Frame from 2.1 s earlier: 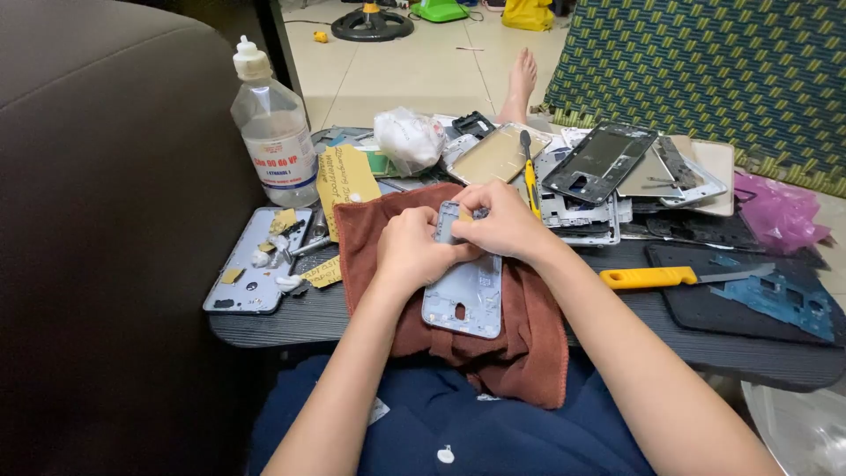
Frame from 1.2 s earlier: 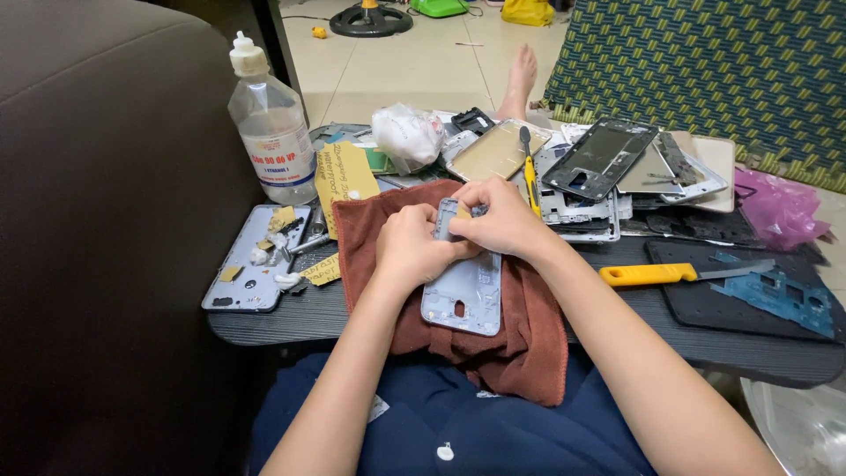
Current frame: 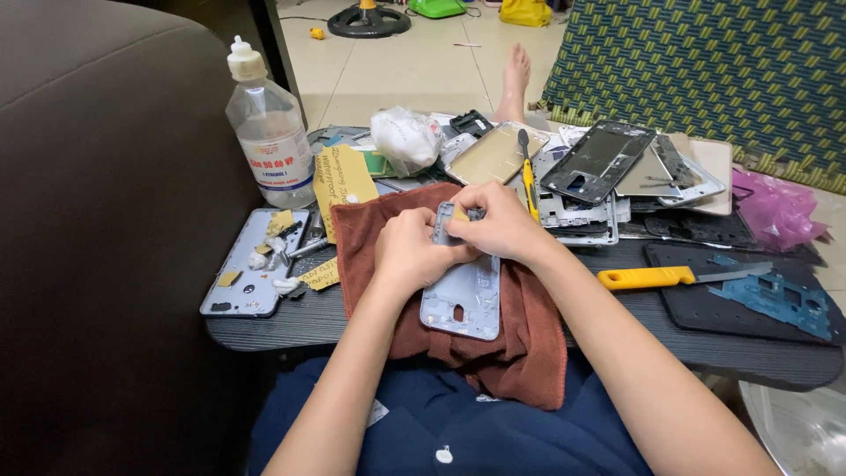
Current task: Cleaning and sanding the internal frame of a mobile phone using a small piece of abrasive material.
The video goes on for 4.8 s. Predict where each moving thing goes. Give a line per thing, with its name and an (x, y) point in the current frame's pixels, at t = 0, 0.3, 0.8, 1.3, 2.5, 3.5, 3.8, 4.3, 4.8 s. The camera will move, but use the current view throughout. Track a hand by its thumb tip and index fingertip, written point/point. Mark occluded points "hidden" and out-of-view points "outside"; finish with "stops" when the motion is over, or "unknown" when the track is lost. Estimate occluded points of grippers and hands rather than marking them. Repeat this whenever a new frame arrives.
light blue phone back housing: (463, 271) (462, 271) (461, 270) (462, 270) (462, 271) (463, 270) (462, 271) (459, 259) (459, 246)
small tan sandpaper piece: (459, 214) (458, 213) (463, 213) (461, 213) (461, 211) (463, 212) (466, 210) (480, 190) (489, 238)
left hand: (475, 256)/(441, 243) (477, 256)/(441, 242) (478, 256)/(442, 243) (476, 255)/(440, 244) (478, 256)/(440, 243) (479, 255)/(443, 244) (477, 255)/(443, 241) (468, 239)/(439, 231) (439, 199)/(434, 205)
right hand: (449, 228)/(466, 236) (452, 226)/(466, 234) (455, 226)/(466, 237) (456, 226)/(466, 234) (455, 223)/(464, 228) (454, 223)/(462, 229) (455, 223)/(462, 228) (465, 190)/(472, 196) (498, 231)/(502, 256)

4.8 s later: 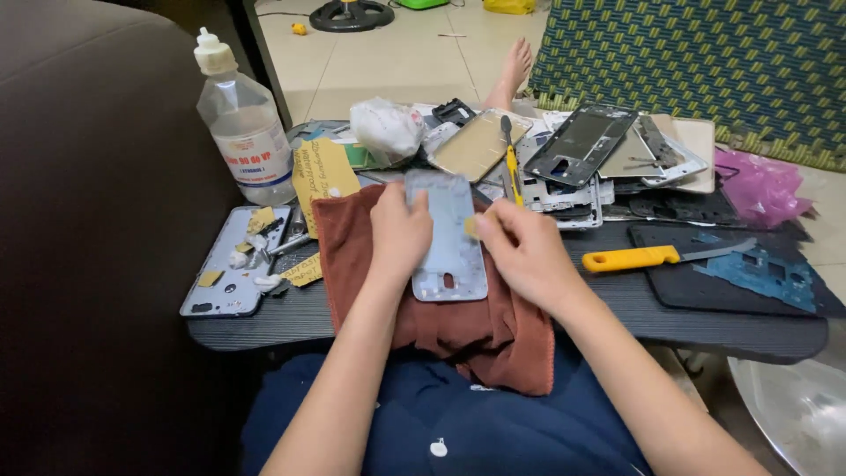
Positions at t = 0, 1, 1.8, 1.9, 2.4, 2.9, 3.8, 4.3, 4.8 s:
light blue phone back housing: (444, 237) (461, 251) stops
small tan sandpaper piece: (472, 227) (491, 237) (499, 232) (498, 223) (488, 228) (486, 214) (484, 213) (483, 213) (477, 214)
left hand: (422, 190)/(417, 197) (480, 224)/(463, 211) (481, 219)/(463, 208) (463, 207)/(445, 201) (462, 216)/(444, 214) stops
right hand: (480, 220)/(486, 244) (488, 207)/(512, 241) (487, 203)/(513, 238) (479, 211)/(502, 231) (478, 231)/(485, 231) (485, 218)/(481, 216) (489, 215)/(479, 208) (489, 217)/(478, 210) (486, 218)/(473, 214)

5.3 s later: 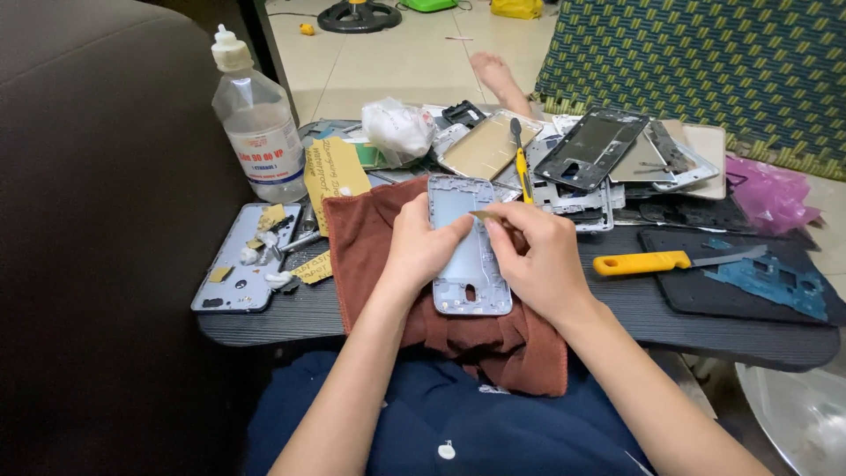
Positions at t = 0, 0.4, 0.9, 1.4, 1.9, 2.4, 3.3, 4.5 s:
light blue phone back housing: (467, 245) (467, 244) (468, 246) (467, 247) (468, 246) (468, 246) (468, 245) (452, 219)
small tan sandpaper piece: (482, 216) (487, 209) (486, 208) (477, 205) (490, 198) (493, 203) (483, 208) (475, 225)
left hand: (473, 216)/(452, 219) (473, 218)/(452, 219) (474, 218)/(453, 221) (473, 217)/(451, 219) (473, 218)/(454, 221) (474, 218)/(453, 222) (475, 217)/(450, 215) (452, 195)/(432, 191)
right hand: (494, 219)/(481, 215) (497, 220)/(484, 212) (498, 216)/(484, 210) (482, 215)/(474, 209) (495, 199)/(491, 198) (492, 200)/(497, 196) (486, 200)/(490, 210) (484, 207)/(495, 231)

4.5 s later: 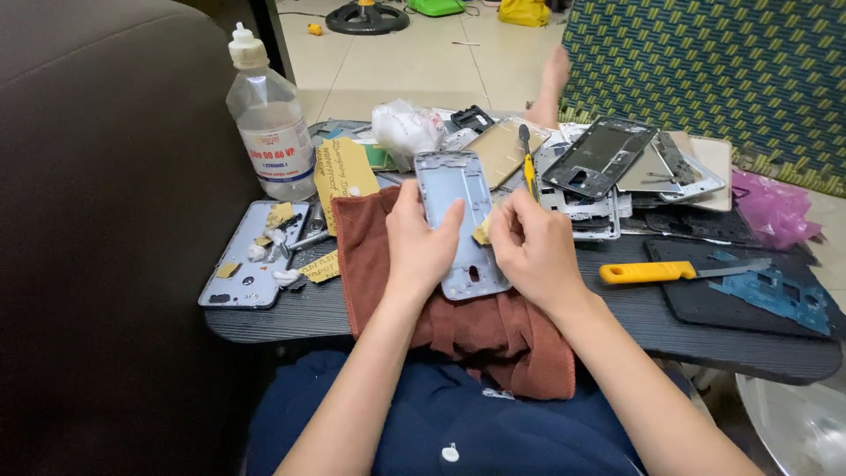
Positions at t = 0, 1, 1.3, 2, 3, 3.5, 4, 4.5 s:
light blue phone back housing: (461, 225) (436, 215) (433, 212) (451, 212) (434, 211) stops
left hand: (462, 201)/(442, 197) (430, 192)/(414, 200) (427, 187)/(411, 201) (452, 190)/(431, 200) (427, 188)/(415, 197) (426, 181)/(416, 187) (423, 179)/(411, 193) (425, 182)/(413, 195)
right hand: (493, 214)/(505, 238) (490, 212)/(504, 239) (491, 213)/(506, 239) (498, 207)/(511, 236) (493, 208)/(504, 234) (494, 205)/(504, 232) (492, 202)/(503, 224) (485, 207)/(496, 222)

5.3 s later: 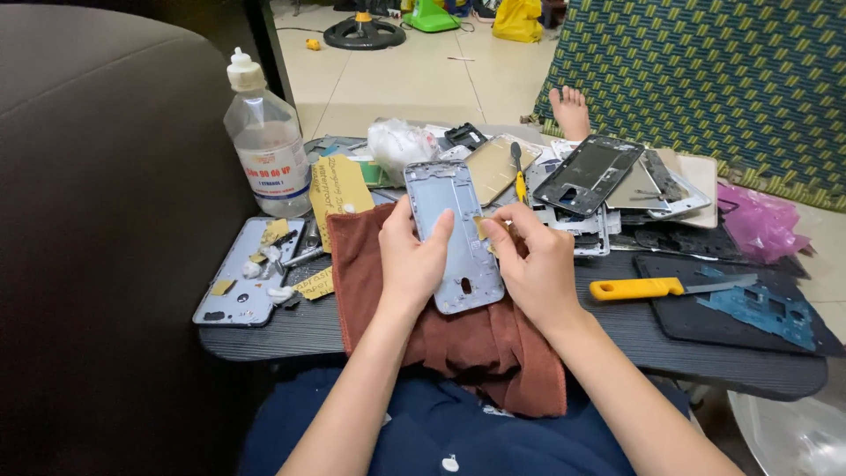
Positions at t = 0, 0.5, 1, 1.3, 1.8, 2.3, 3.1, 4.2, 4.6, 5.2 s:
light blue phone back housing: (453, 235) (444, 229) (451, 234) (450, 230) (434, 220) (417, 215) (414, 214) (406, 210) stops
small tan sandpaper piece: (484, 227) (483, 227) (484, 221) (488, 221) (480, 219) (475, 226) (465, 232) (464, 233) (474, 228) (464, 233)
left hand: (452, 209)/(441, 215) (439, 204)/(427, 214) (450, 208)/(440, 214) (447, 206)/(437, 211) (429, 200)/(420, 200) (406, 196)/(399, 193) (404, 198)/(396, 194) (400, 191)/(392, 194) (398, 192)/(388, 190) (401, 192)/(387, 186)
right hand: (487, 218)/(491, 231) (483, 224)/(486, 231) (485, 222)/(487, 224) (487, 221)/(489, 230) (484, 222)/(487, 235) (478, 225)/(481, 238) (473, 235)/(472, 247) (470, 233)/(469, 244) (480, 227)/(482, 237) (471, 233)/(469, 247)

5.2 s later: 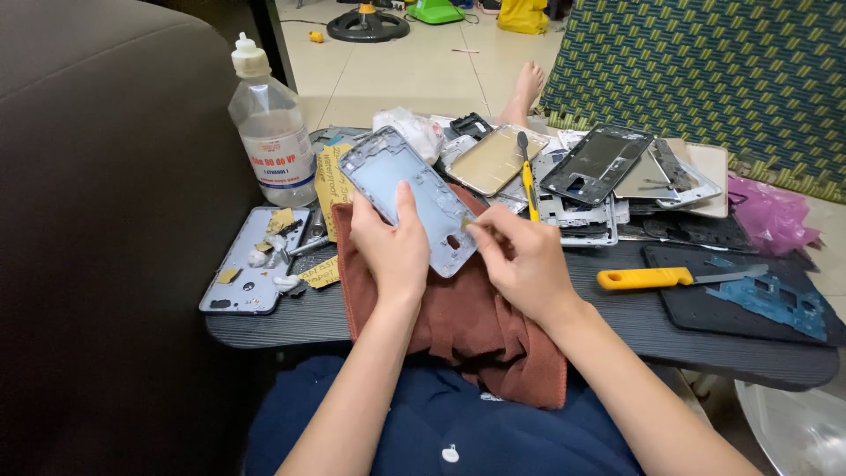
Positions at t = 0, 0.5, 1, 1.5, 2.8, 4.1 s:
light blue phone back housing: (411, 201) (406, 205) (411, 201) (427, 186) (436, 195) (434, 204)
small tan sandpaper piece: (468, 223) (465, 228) (455, 239) (478, 216) (480, 216) (485, 211)
left hand: (404, 182)/(391, 176) (396, 194)/(379, 184) (403, 185)/(386, 180) (424, 190)/(391, 174) (449, 194)/(413, 178) (433, 184)/(423, 198)
right hand: (475, 223)/(473, 237) (473, 230)/(470, 241) (464, 241)/(463, 252) (481, 217)/(481, 226) (483, 219)/(482, 232) (486, 215)/(490, 229)

